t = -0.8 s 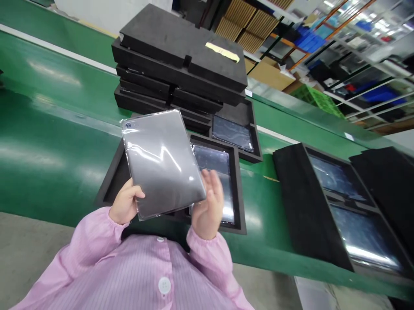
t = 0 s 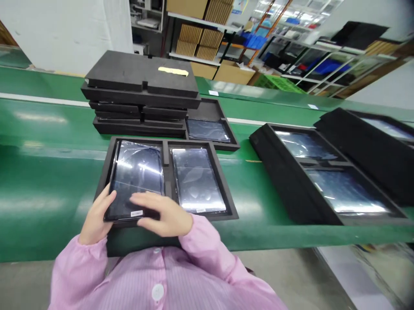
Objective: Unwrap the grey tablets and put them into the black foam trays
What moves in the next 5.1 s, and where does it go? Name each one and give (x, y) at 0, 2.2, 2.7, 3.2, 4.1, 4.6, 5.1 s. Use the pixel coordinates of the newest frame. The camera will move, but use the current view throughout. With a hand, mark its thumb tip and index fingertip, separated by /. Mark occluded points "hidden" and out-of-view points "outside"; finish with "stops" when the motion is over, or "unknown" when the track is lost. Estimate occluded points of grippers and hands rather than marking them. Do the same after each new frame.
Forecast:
grey tablet in clear film: (137, 179) hidden (315, 144) stops
grey tablet in clear film: (197, 179) hidden (362, 189) stops
black foam tray: (168, 181) hidden (334, 165) stops

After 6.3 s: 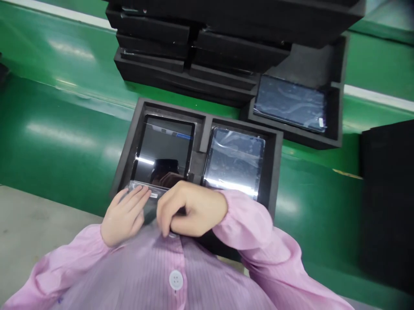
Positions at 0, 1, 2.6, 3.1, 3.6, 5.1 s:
grey tablet in clear film: (164, 153) (164, 153) (164, 153) (164, 153) (164, 153) (155, 158)
grey tablet in clear film: (234, 164) (234, 164) (234, 164) (234, 164) (234, 164) (202, 174)
left hand: (141, 209)/(151, 193) (202, 203)/(217, 193) (211, 200)/(216, 205) (207, 209)/(213, 205) (207, 204)/(210, 202) (147, 165)/(137, 150)
right hand: (170, 221)/(169, 244) (297, 216)/(282, 201) (229, 252)/(225, 255) (190, 241)/(189, 236) (277, 161)/(280, 148) (229, 183)/(219, 172)

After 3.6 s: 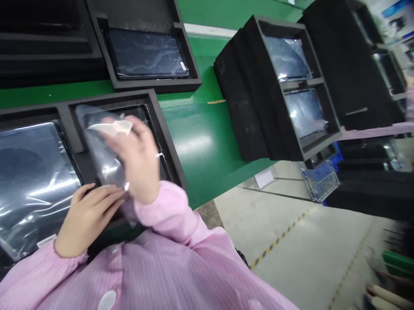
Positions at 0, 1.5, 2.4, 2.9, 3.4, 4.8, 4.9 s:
grey tablet in clear film: (34, 185) (27, 195) outside outside hidden hidden hidden
grey tablet in clear film: (123, 151) (52, 193) (14, 212) outside hidden hidden hidden
left hand: (119, 199)/(124, 194) (14, 213)/outside outside/(1, 207) unknown
right hand: (124, 128)/(129, 113) (76, 185)/(88, 170) (51, 201)/(86, 197) outside unknown

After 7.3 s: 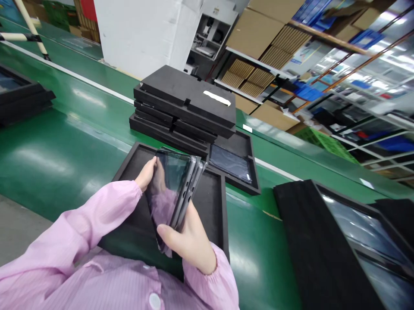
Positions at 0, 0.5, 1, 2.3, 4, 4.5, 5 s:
grey tablet in clear film: (192, 194) (155, 174) (156, 172) (158, 176) (179, 188) (175, 186) (179, 185)
grey tablet in clear film: (169, 196) (147, 176) (148, 174) (150, 178) (169, 188) (167, 185) (169, 185)
left hand: (158, 152)/(164, 161) (148, 119)/(156, 133) (148, 123)/(160, 126) (148, 134)/(161, 130) (167, 134)/(175, 144) (168, 143)/(185, 149) (172, 143)/(184, 150)
right hand: (155, 226)/(165, 179) (141, 227)/(152, 177) (138, 235)/(152, 177) (142, 234)/(150, 183) unknown

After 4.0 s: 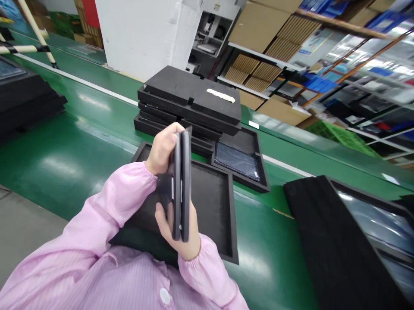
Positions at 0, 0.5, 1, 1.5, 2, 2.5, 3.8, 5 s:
grey tablet in clear film: (186, 185) (181, 183) (185, 182) (187, 181) (184, 188) (171, 171) (172, 168) (173, 175)
grey tablet in clear film: (175, 185) (173, 182) (176, 182) (177, 181) (174, 187) (164, 171) (163, 170) (166, 174)
left hand: (171, 133)/(180, 143) (173, 141)/(190, 147) (176, 142)/(189, 148) (178, 139)/(191, 147) (169, 135)/(176, 142) unknown

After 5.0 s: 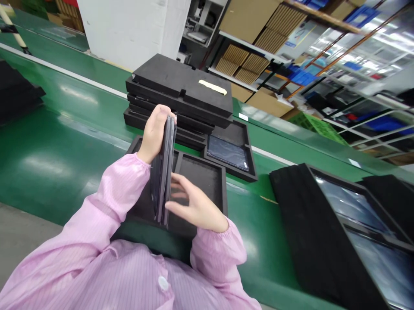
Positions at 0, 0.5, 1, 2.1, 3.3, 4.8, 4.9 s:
grey tablet in clear film: (168, 171) (173, 181) (172, 188) (165, 169) (164, 170) (202, 192) (202, 192)
grey tablet in clear film: (160, 171) (168, 180) (167, 186) hidden hidden (153, 166) (155, 166)
left hand: (165, 105)/(170, 120) (184, 161)/(198, 125) unknown
right hand: (165, 202)/(166, 167) (181, 157)/(191, 133) (186, 152)/(195, 146) (187, 165)/(187, 162) (202, 177)/(200, 169) (178, 220)/(180, 205) (189, 203)/(187, 196)

